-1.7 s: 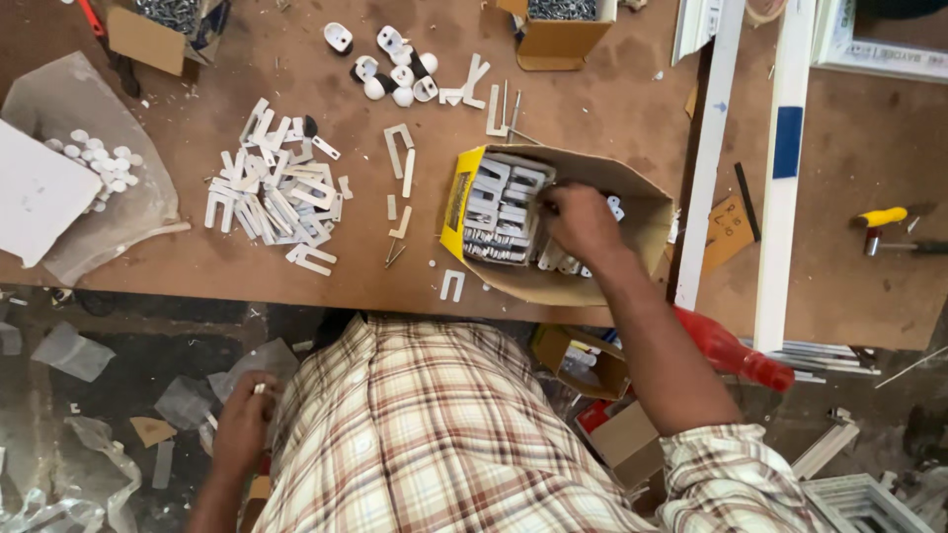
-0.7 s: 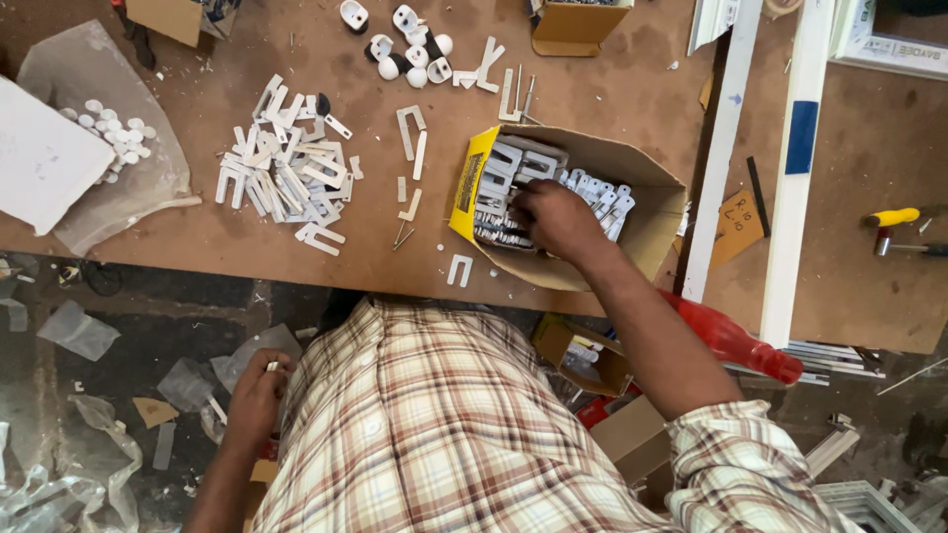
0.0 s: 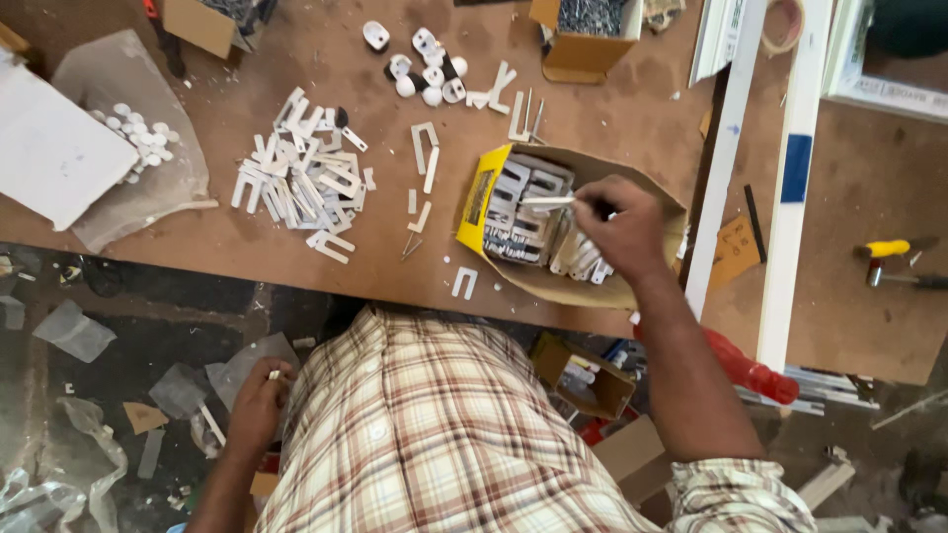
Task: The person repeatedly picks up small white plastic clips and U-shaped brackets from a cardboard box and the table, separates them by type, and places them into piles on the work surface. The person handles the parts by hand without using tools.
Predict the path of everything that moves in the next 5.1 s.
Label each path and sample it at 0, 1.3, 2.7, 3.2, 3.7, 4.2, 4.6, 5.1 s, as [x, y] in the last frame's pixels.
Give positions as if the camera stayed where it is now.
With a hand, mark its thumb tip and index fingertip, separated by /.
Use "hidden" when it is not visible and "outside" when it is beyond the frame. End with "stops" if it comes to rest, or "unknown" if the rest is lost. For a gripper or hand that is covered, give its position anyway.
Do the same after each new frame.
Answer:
white U-shaped bracket: [274, 375] [271, 334] [288, 343] [284, 342] [315, 311] [351, 285] [315, 308] [328, 301]
flat white plastic clip: [551, 201] [520, 95] [520, 95] hidden hidden hidden hidden hidden
flat white plastic clip: hidden hidden [576, 180] [511, 83] [516, 94] stops
left hand: [279, 381]/[291, 372] [274, 342]/[286, 333] [293, 351]/[305, 342] [304, 332]/[310, 323] [314, 305]/[328, 292] [355, 276]/[372, 269] [315, 300]/[330, 288] [325, 289]/[343, 277]
right hand: [577, 202]/[580, 191] [552, 223]/[554, 214] [606, 168]/[608, 163] [506, 85]/[522, 57] [642, 144]/[649, 136] [512, 213]/[505, 203] [515, 202]/[521, 196] [588, 111]/[596, 103]

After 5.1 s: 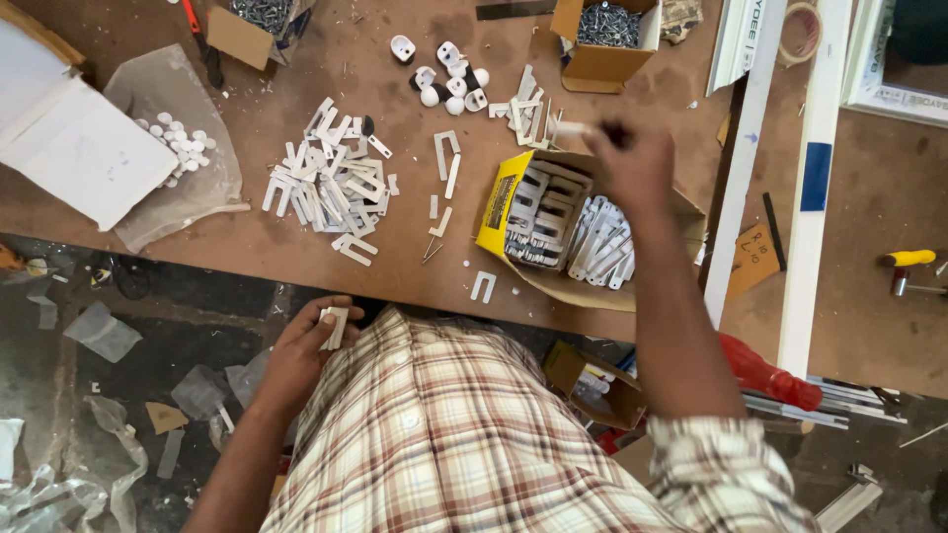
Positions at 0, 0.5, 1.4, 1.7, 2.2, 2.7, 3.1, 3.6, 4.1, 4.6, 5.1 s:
pile of white U-shaped brackets: [329, 178] [329, 178] [329, 178] [329, 178] [329, 178] [329, 178] [329, 178] [329, 178] [338, 180] [392, 188] [428, 187]
white U-shaped bracket: [333, 326] [369, 320] [391, 280] [367, 290] [359, 291] [366, 307] [358, 309] [390, 278] [321, 301] [320, 266] [306, 280]
white U-shaped bracket: [569, 130] [402, 332] hidden hidden hidden hidden hidden hidden hidden hidden hidden
white U-shaped bracket: hidden hidden [527, 218] [525, 200] [536, 185] [525, 181] [528, 179] [405, 283] [331, 286] [330, 253] [310, 272]
left hand: [330, 314]/[348, 302] [394, 322]/[390, 306] [414, 271]/[415, 283] [388, 277]/[394, 290] [379, 280]/[385, 291] [358, 280]/[375, 285] [346, 284]/[372, 288] [377, 258]/[410, 263] [321, 280]/[334, 268] [332, 237]/[328, 239] [317, 259]/[326, 241]
right hand: [590, 139]/[599, 131] [456, 319]/[442, 288] [526, 233]/[537, 207] [529, 219]/[534, 191] [539, 206]/[549, 177] [542, 194]/[546, 170] [537, 190]/[543, 176] [417, 291]/[399, 242] [345, 234]/[333, 183] [425, 207]/[427, 171] [392, 218]/[372, 180]

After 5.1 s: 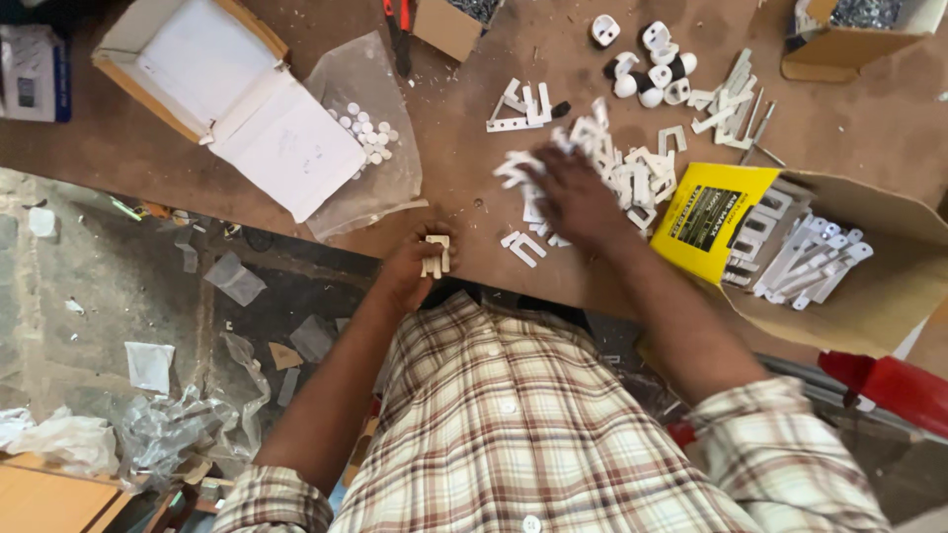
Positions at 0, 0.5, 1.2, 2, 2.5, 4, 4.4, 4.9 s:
pile of white U-shaped brackets: [592, 175] [618, 167] stops
white U-shaped bracket: [436, 256] [471, 213] [514, 229] [506, 237] [466, 140] [454, 140] stops
white U-shaped bracket: [440, 249] [479, 206] hidden hidden hidden hidden hidden hidden
white U-shaped bracket: hidden hidden hidden hidden hidden [545, 224] [546, 232] [543, 260]
left hand: [448, 236]/[455, 217] [454, 182]/[489, 178] [502, 200]/[533, 188] [515, 237]/[519, 221] [475, 155]/[457, 106] [538, 231]/[538, 213] [538, 242]/[548, 218] [531, 248]/[537, 244]
right hand: [531, 199]/[514, 158] [564, 191]/[563, 182] [524, 264]/[522, 207] [528, 270]/[523, 226] [549, 171]/[555, 147] [548, 232]/[549, 215] [550, 216]/[547, 214] [535, 284]/[534, 223]

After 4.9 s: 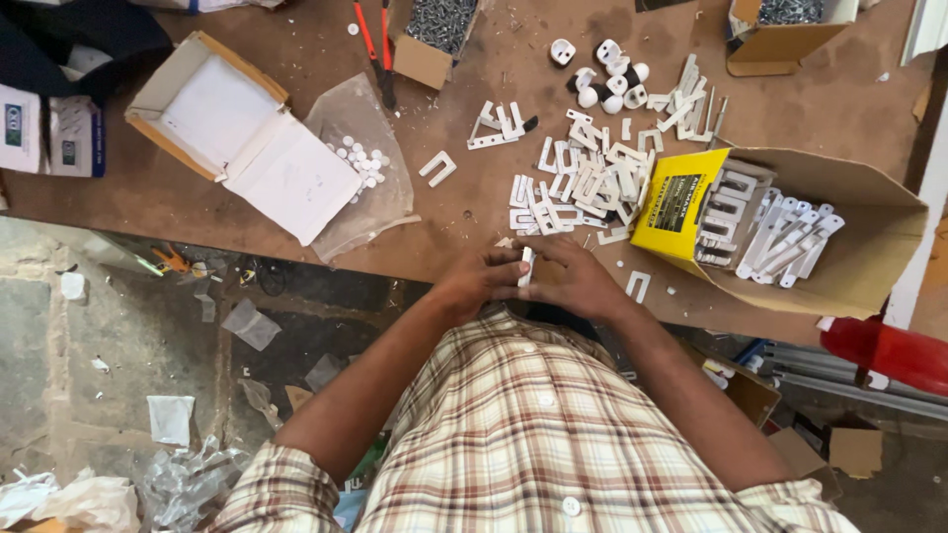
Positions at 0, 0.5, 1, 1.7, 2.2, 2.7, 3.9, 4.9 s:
white U-shaped bracket: [526, 266] [441, 192] [449, 163] [448, 172] stops
white U-shaped bracket: hidden hidden hidden hidden [564, 162] [562, 229] [538, 272] [448, 191]
left hand: [520, 264]/[527, 261] [449, 203]/[436, 177] [443, 170]/[437, 155] [565, 167]/[535, 149] [562, 175]/[542, 158] [545, 243]/[542, 233] [536, 289]/[541, 265] [437, 201]/[430, 178]
right hand: [526, 296]/[520, 239] [534, 292]/[536, 245] [573, 312]/[579, 272] [588, 316]/[596, 282] [593, 319]/[601, 289] [552, 264]/[556, 230] [543, 296]/[547, 271] [563, 315]/[575, 290]

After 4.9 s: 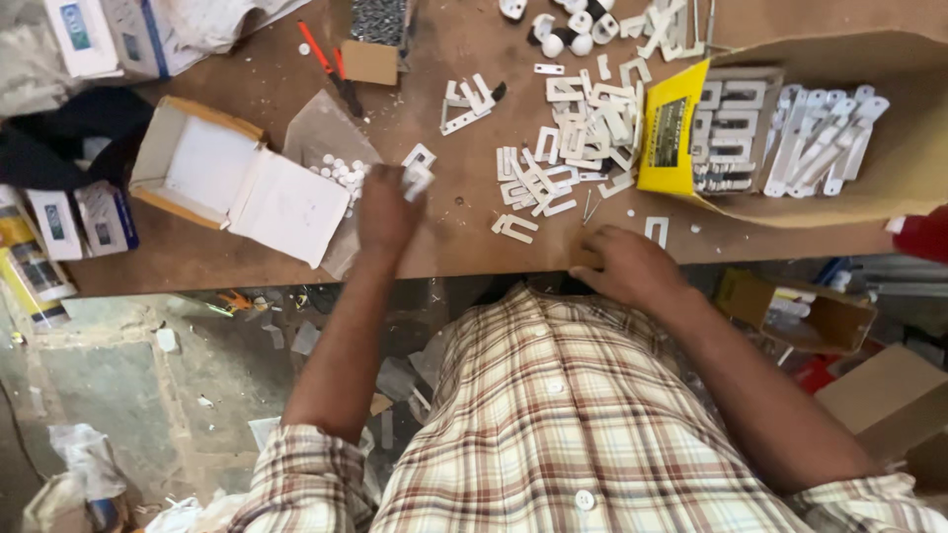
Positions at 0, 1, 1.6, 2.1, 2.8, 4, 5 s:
white U-shaped bracket: hidden hidden hidden [512, 176] [526, 166] [509, 192] [514, 217]
left hand: [424, 191]/[411, 169] [494, 180]/[471, 171] [501, 163]/[501, 157] [504, 159]/[494, 162] [515, 170]/[511, 165] [506, 190]/[514, 185] [507, 234]/[507, 224]
right hand: [577, 276]/[586, 247] [627, 287]/[636, 263] [587, 258]/[594, 247] [520, 201]/[531, 177] [558, 228]/[539, 196] [515, 205]/[513, 181] [510, 234]/[522, 224]

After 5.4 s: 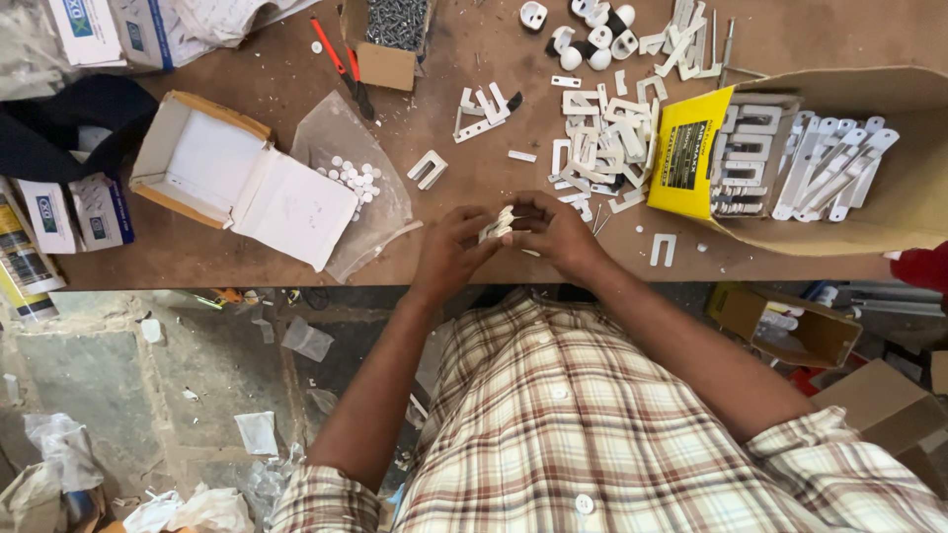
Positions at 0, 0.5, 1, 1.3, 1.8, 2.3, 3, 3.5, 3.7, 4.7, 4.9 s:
white U-shaped bracket: [499, 225] [504, 210] [523, 264] [519, 234] [452, 208] [431, 164] stops
white U-shaped bracket: hidden hidden hidden hidden hidden hidden [568, 205] [576, 210] [586, 212] [568, 226] [574, 232]
white U-shaped bracket: hidden hidden [527, 207] [527, 207] [527, 207] [527, 207] [527, 207] [526, 200] [528, 212] [548, 240] [536, 241]
left hand: [502, 243]/[493, 222] [508, 223]/[501, 190] [518, 272]/[536, 223] [507, 245]/[505, 213] [461, 223]/[442, 201] [426, 171]/[415, 145] [507, 206]/[502, 174] [517, 201]/[522, 185] [523, 217]/[518, 176] [559, 240]/[562, 205] [538, 231]/[547, 204]
right hand: [507, 237]/[507, 201] [518, 223]/[514, 190] [537, 251]/[514, 238] [519, 255]/[523, 226] [511, 263]/[513, 230] [575, 258]/[577, 239] [572, 233]/[555, 204] [573, 230]/[574, 197] [589, 232]/[585, 196] [574, 248]/[573, 214] [583, 250]/[577, 211]

